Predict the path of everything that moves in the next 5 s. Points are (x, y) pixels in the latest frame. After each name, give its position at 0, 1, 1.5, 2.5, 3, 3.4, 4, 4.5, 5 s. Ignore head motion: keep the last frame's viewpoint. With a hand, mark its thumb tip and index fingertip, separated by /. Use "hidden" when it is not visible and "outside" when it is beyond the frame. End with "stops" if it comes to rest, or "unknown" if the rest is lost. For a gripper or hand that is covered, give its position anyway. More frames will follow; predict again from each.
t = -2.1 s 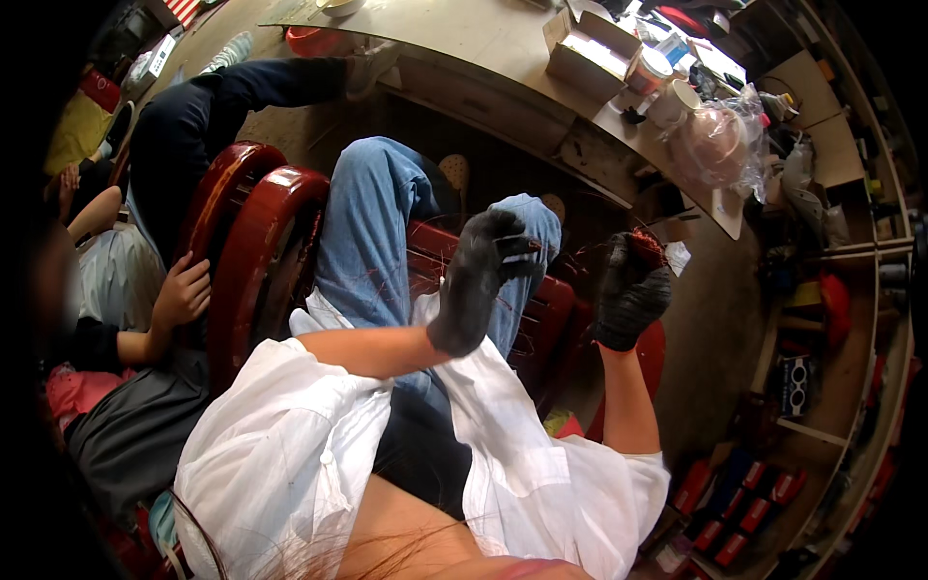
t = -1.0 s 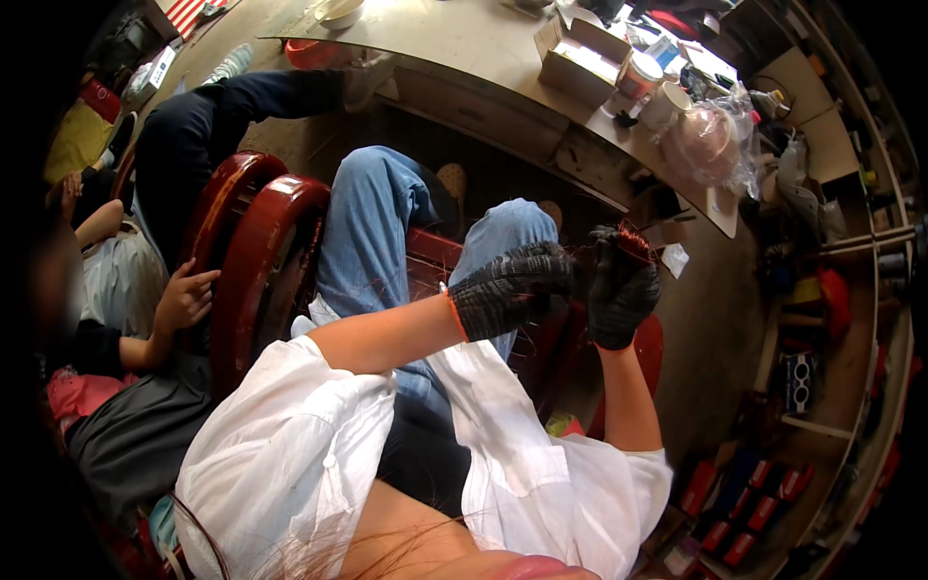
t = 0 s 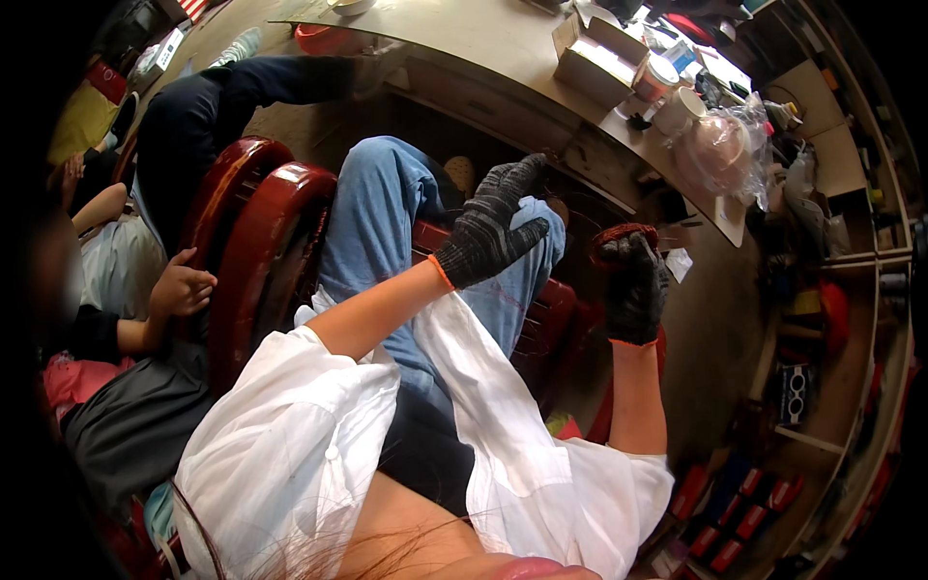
copper wire coil: (624, 241) (685, 260) (656, 264) (656, 182) (622, 192) (618, 218) (838, 366) hidden hidden
left hand: (540, 217)/(539, 163) (468, 215)/(469, 206) (489, 100)/(520, 109) (558, 229)/(570, 198) (575, 196)/(586, 197) (551, 168)/(560, 164) (464, 135)/(472, 131) (419, 64)/(423, 65) (428, 77)/(425, 71)
right hand: (637, 249)/(631, 245) (704, 259)/(699, 257) (661, 250)/(659, 256) (690, 170)/(673, 170) (615, 203)/(610, 190) (603, 232)/(602, 221) (846, 381)/(846, 368) (814, 457)/(814, 454) (808, 472)/(804, 461)

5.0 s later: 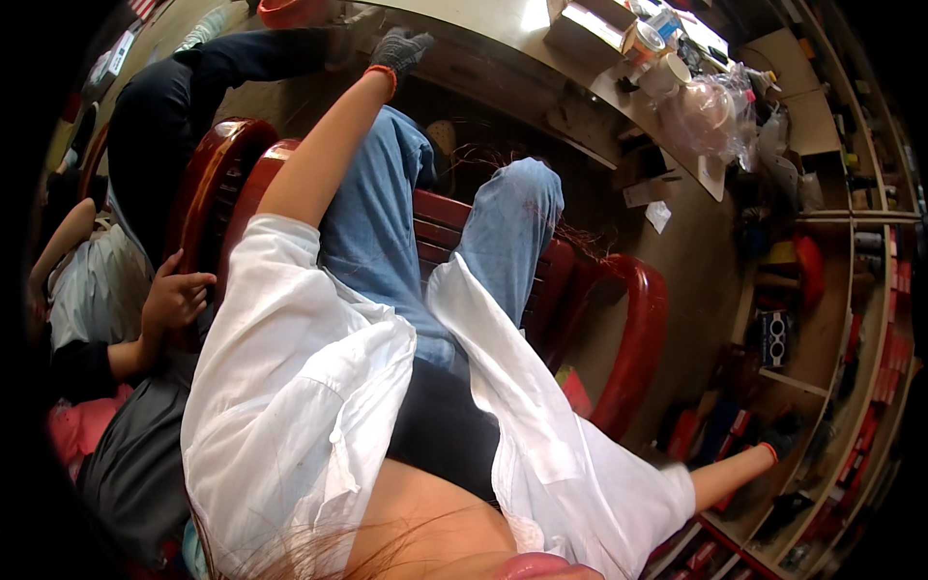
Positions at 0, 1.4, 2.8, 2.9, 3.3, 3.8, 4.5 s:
copper wire coil: hidden hidden (764, 394) (775, 380) (666, 230) (635, 234) (633, 234)
left hand: (432, 43)/(428, 36) (446, 141)/(455, 126) (581, 209)/(590, 194) (582, 207)/(593, 192) (594, 224)/(600, 208) (598, 237)/(607, 221) (592, 224)/(594, 212)
right hand: (798, 423)/(793, 412) (780, 435)/(783, 424) (775, 384)/(772, 383) (785, 369)/(785, 365) (644, 244)/(654, 221) (613, 241)/(620, 228) (619, 238)/(621, 228)

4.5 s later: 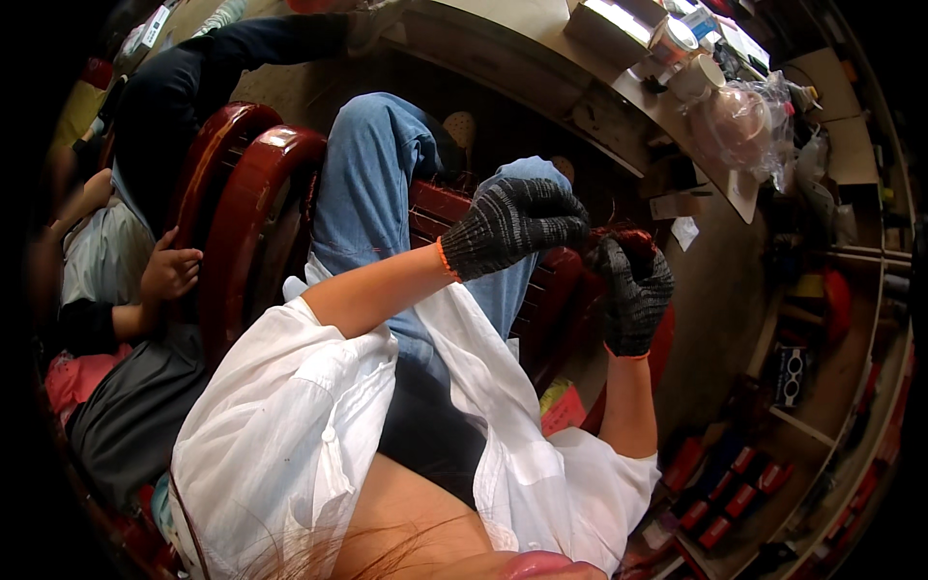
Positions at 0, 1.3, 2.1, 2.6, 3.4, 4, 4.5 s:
copper wire coil: (625, 244) (611, 249) (606, 246) (607, 242) (609, 249) (605, 252) (598, 253)
left hand: (574, 229)/(579, 214) (579, 236)/(587, 229) (575, 237)/(584, 225) (525, 141)/(531, 133) (552, 236)/(557, 224) (515, 179)/(520, 163) (565, 237)/(578, 219)
right hand: (609, 246)/(613, 235) (588, 255)/(595, 244) (586, 254)/(587, 245) (610, 254)/(594, 249) (593, 261)/(588, 252) (583, 264)/(585, 252) (573, 267)/(580, 253)

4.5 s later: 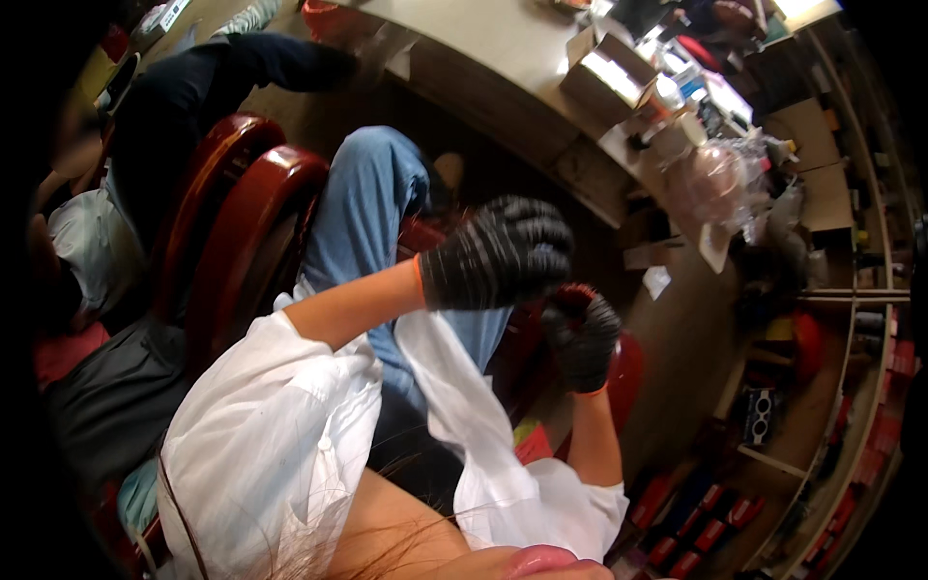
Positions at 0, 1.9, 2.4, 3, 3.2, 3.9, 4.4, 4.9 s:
copper wire coil: (574, 299) (579, 302) (644, 286) (646, 288) (593, 281) (635, 282) (645, 287) (681, 318)
left hand: (546, 282)/(559, 267) (503, 200)/(508, 194) (450, 149)/(456, 145) (484, 184)/(494, 167) (523, 227)/(532, 212) (389, 134)/(397, 117) (322, 122)/(324, 107) (238, 119)/(238, 109)
right hand: (550, 310)/(558, 297) (554, 318)/(556, 304) (641, 292)/(632, 288) (641, 279)/(638, 276) (572, 288)/(578, 274) (627, 287)/(626, 278) (650, 285)/(646, 280) (691, 310)/(689, 308)

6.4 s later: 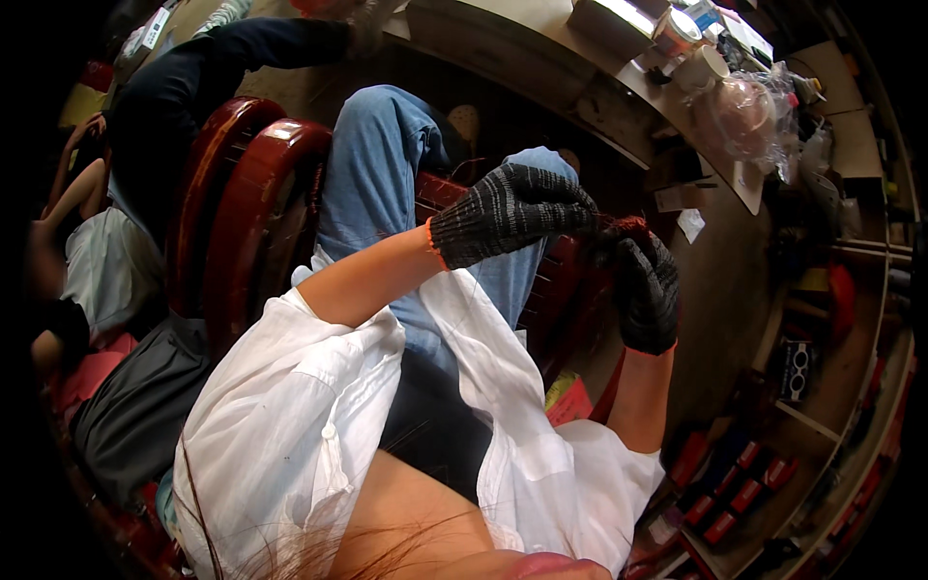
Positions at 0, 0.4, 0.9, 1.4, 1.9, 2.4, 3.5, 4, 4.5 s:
copper wire coil: (622, 231) (624, 235) (626, 245) (636, 246) (626, 237) (620, 235) (619, 227) (634, 222) (629, 221)
left hand: (580, 227)/(593, 216) (577, 223)/(593, 205) (572, 236)/(589, 214) (539, 217)/(557, 220) (556, 215)/(580, 196) (567, 228)/(595, 223) (505, 135)/(516, 119) (490, 117)/(491, 91) (581, 198)/(596, 188)
right hand: (621, 249)/(607, 236) (627, 252)/(612, 243) (609, 260)/(604, 248) (607, 258)/(617, 243) (610, 246)/(606, 235) (609, 248)/(596, 244) (622, 234)/(602, 232) (638, 224)/(623, 220) (630, 221)/(617, 217)

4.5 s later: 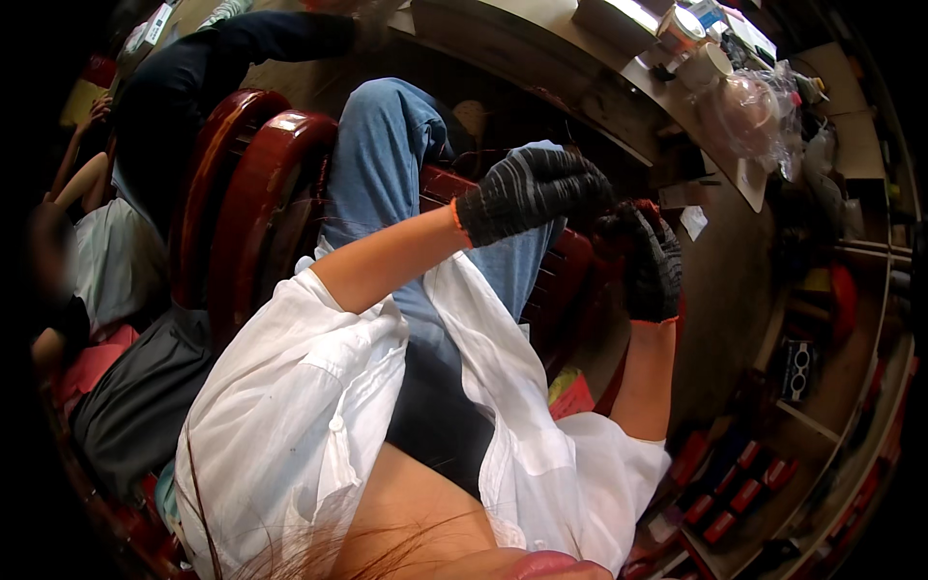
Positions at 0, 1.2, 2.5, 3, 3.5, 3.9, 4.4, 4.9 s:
copper wire coil: (635, 215) (653, 213) (653, 226) (642, 229) (621, 251) (645, 221) (617, 227) (620, 218)
left hand: (588, 189)/(603, 181) (555, 225)/(570, 222) (575, 215)/(573, 199) (575, 198)/(583, 189) (573, 173)/(578, 165) (567, 189)/(571, 182) (570, 211)/(574, 210) (575, 212)/(591, 189)
right hand: (636, 214)/(623, 211) (654, 210)/(645, 204) (630, 229)/(635, 218) (652, 246)/(640, 242) (620, 268)/(604, 250) (660, 229)/(645, 224) (604, 242)/(596, 233) (625, 232)/(607, 226)

